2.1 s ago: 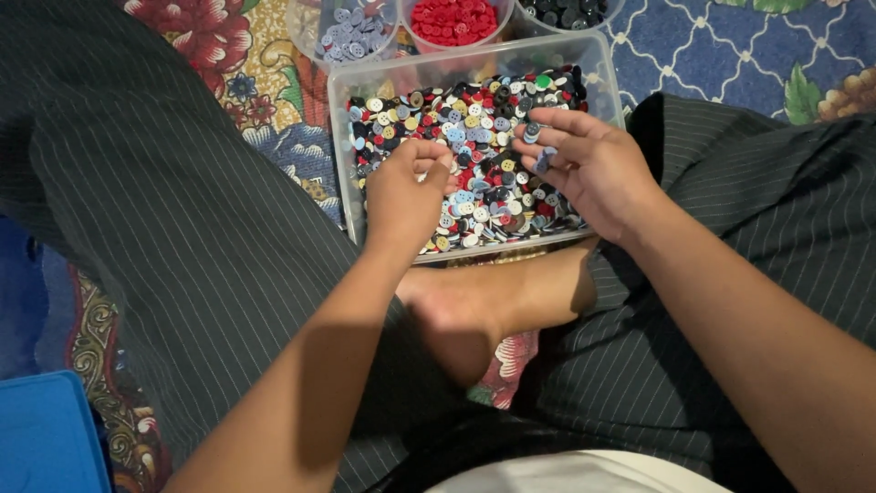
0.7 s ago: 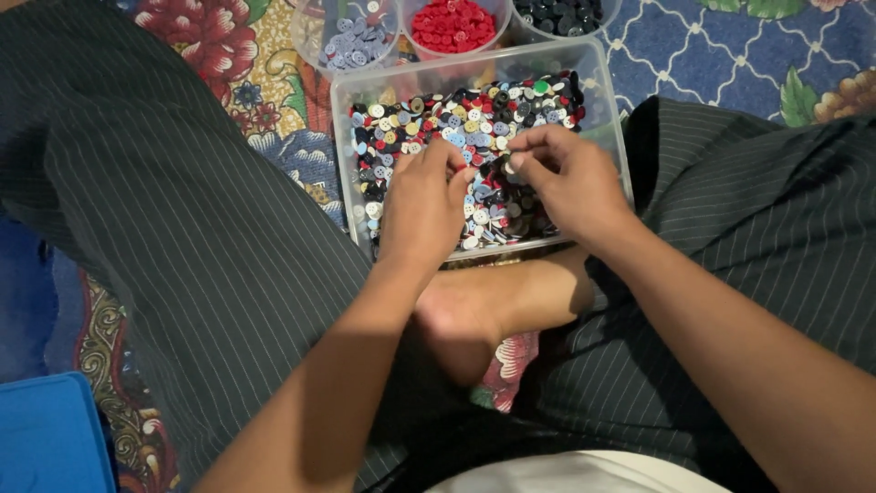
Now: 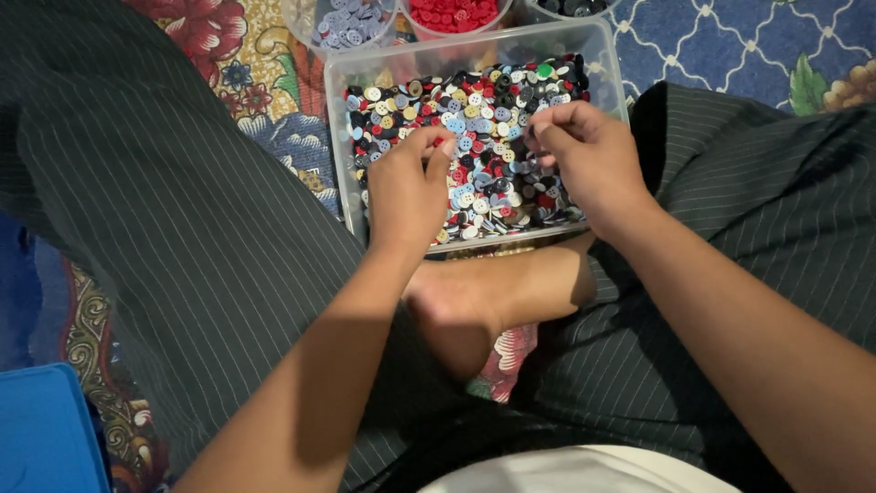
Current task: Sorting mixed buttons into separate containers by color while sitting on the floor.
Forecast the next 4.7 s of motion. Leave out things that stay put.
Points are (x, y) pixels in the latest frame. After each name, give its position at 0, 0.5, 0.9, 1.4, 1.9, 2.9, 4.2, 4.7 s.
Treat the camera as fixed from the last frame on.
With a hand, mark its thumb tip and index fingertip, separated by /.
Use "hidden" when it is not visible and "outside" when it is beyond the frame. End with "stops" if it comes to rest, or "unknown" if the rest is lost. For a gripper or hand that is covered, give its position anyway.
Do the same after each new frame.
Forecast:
left hand: (442, 145)/(451, 140) (428, 150)/(425, 124) (462, 165)/(454, 156) (467, 170)/(458, 174) (456, 169)/(454, 158) (444, 155)/(432, 147) (415, 140)/(415, 131) (404, 134)/(399, 111)
right hand: (540, 128)/(533, 123) (543, 135)/(525, 130) (494, 162)/(501, 152) (503, 152)/(515, 159) (541, 112)/(539, 130) (520, 159)/(527, 157) (538, 133)/(528, 126) (536, 135)/(527, 130)

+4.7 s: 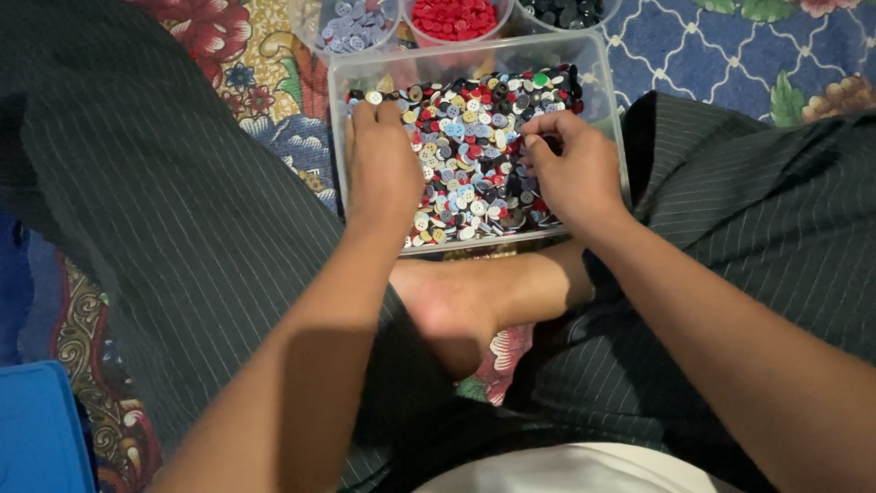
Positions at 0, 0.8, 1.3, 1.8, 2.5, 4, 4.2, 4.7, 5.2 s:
left hand: (401, 136)/(398, 113) (455, 170)/(467, 164) (477, 176)/(477, 175) (487, 194)/(482, 180) (480, 172)/(465, 154) (467, 177)/(461, 180) (447, 161)/(450, 170) (454, 167)/(448, 152) (434, 158)/(435, 169)
right hand: (532, 140)/(523, 135) (526, 136)/(517, 133) (496, 184)/(486, 168) (507, 177)/(496, 171) (517, 160)/(510, 151) (518, 142)/(535, 135) (527, 129)/(540, 133) (499, 137)/(507, 145) (502, 140)/(509, 148)

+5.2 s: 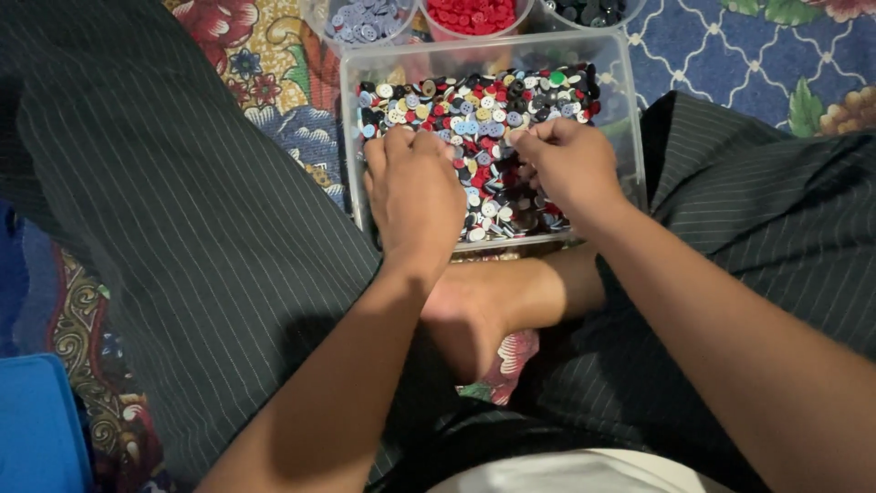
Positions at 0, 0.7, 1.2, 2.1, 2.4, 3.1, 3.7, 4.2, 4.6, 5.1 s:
left hand: (446, 155)/(446, 166) (440, 151)/(427, 147) (443, 150)/(453, 147) (465, 159)/(461, 165) (475, 151)/(472, 159) (490, 156)/(473, 149) (574, 29)/(561, 19) (518, 43)/(513, 36) (492, 203)/(488, 165) (484, 175)/(488, 170)
right hand: (516, 139)/(522, 148) (469, 149)/(475, 142) (481, 146)/(495, 155) (491, 146)/(490, 141) (493, 153)/(505, 153) (498, 173)/(497, 165) (585, 27)/(585, 23) (625, 20)/(610, 3) (543, 175)/(550, 142) (554, 183)/(542, 156)

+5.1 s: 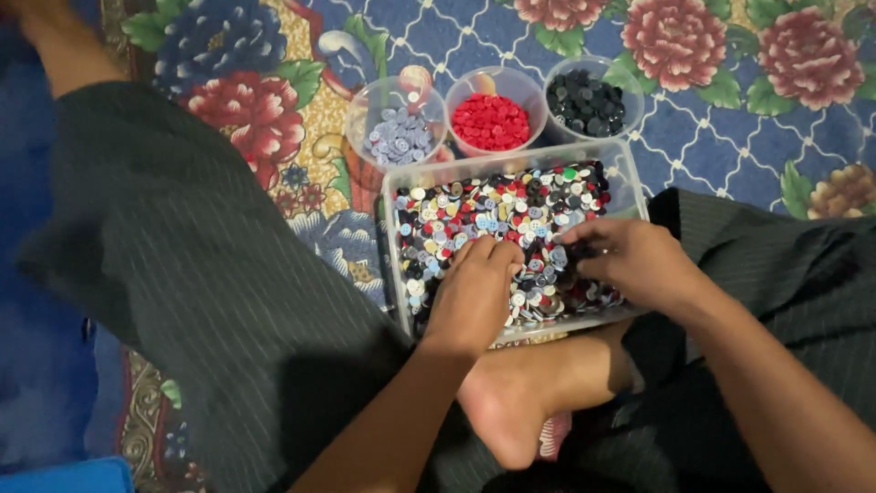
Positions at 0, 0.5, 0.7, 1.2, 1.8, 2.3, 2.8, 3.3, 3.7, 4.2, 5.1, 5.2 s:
left hand: (514, 271)/(517, 265) (519, 276)/(518, 268) (520, 279)/(517, 271) (538, 257)/(546, 219) (516, 273)/(517, 263) (526, 266)/(523, 258) (509, 258)/(508, 254) (532, 244)/(521, 237) (524, 260)/(519, 245) (513, 264)/(516, 246) (519, 275)/(523, 269) (521, 278)/(521, 269)
right hand: (580, 273)/(565, 244) (550, 220)/(567, 204) (563, 227)/(571, 215) (572, 258)/(577, 242) (579, 242)/(566, 223) (580, 236)/(573, 228) (582, 241)/(575, 229) (551, 250)/(555, 245) (542, 248)/(549, 242) (562, 234)/(568, 232) (542, 291)/(541, 273) (542, 292)/(543, 271)

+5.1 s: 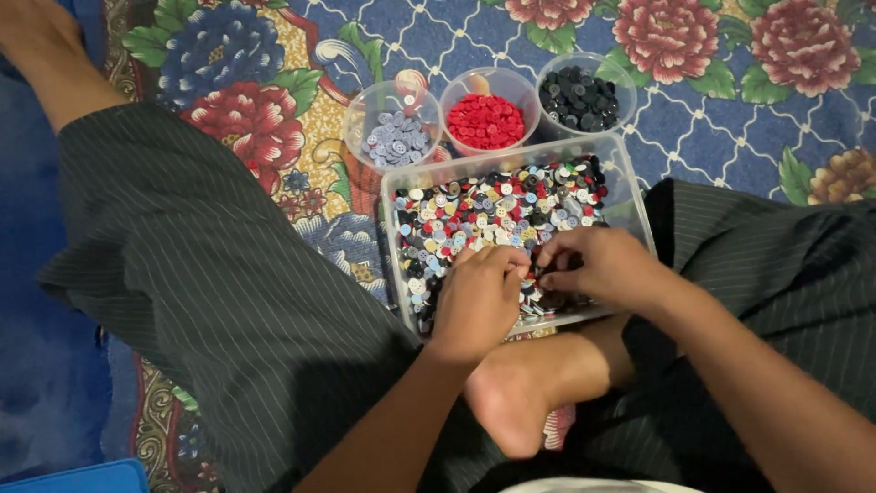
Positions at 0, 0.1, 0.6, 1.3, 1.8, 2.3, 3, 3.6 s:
left hand: (522, 273)/(527, 267) (525, 275)/(525, 267) (521, 278)/(526, 273) (531, 267)/(520, 272) (523, 257)/(517, 266) (497, 254)/(496, 257) (462, 243)/(475, 242) (492, 249)/(487, 261)
right hand: (547, 288)/(546, 271) (548, 289)/(548, 268) (565, 264)/(566, 254) (549, 287)/(544, 277) (559, 266)/(556, 256) (535, 290)/(530, 292) (569, 212)/(554, 205) (538, 247)/(525, 241)

